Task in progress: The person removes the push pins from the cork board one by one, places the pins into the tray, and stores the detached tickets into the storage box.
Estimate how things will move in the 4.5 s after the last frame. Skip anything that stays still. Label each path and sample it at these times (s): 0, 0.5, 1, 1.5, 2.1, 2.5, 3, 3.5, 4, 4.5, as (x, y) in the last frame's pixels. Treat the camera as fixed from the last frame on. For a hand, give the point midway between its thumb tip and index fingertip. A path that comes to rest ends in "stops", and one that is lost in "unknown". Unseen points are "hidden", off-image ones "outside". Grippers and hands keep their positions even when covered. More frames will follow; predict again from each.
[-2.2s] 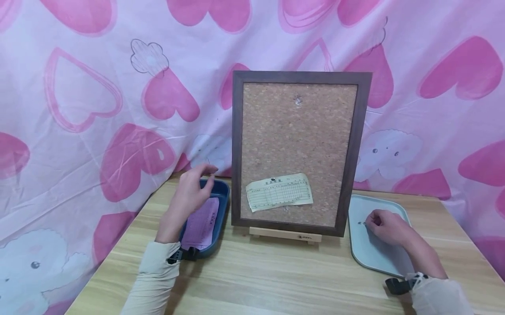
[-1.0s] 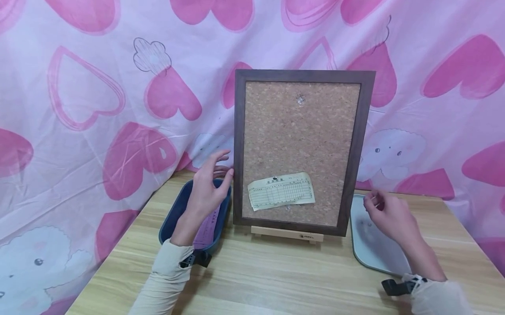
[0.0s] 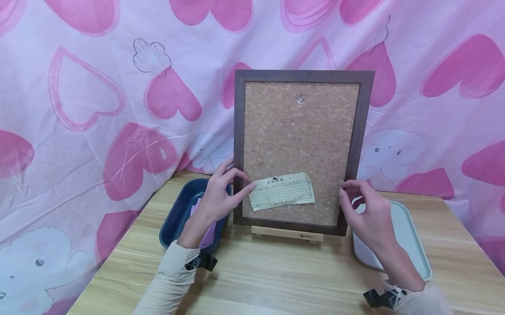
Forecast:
right hand: (345, 191) (316, 195) (295, 188) (283, 183) (278, 180) (277, 182) stops

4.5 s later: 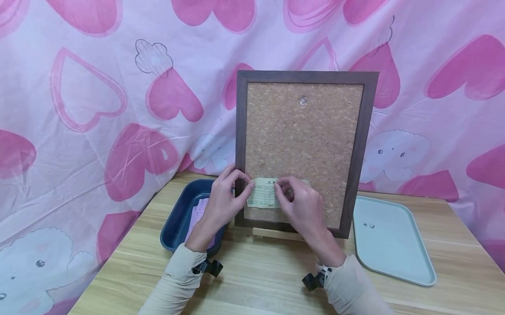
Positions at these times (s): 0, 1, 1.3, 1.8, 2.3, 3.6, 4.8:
pale yellow paper ticket: (276, 194) (277, 193) (275, 190) (270, 188) (264, 185) (244, 183) (223, 195)
small dark metal push pin: (276, 182) (280, 181) (285, 182) (299, 181) (320, 177) hidden hidden
left hand: (252, 184) (250, 182) (249, 181) (243, 178) (238, 175) (218, 168) (208, 166)
right hand: (278, 187) (283, 186) (287, 186) (302, 185) (324, 181) (380, 198) (383, 208)

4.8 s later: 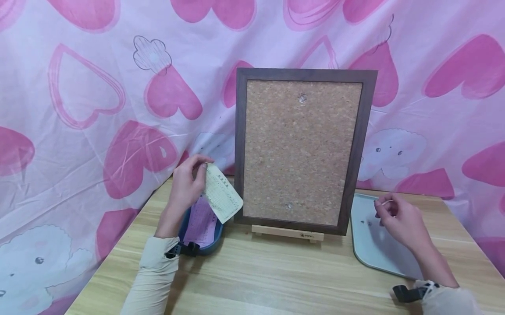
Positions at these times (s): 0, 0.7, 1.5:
pale yellow paper ticket: (222, 192) (205, 208) (204, 215)
left hand: (207, 164) (206, 178) (210, 188)
right hand: (380, 205) (375, 212) (380, 224)

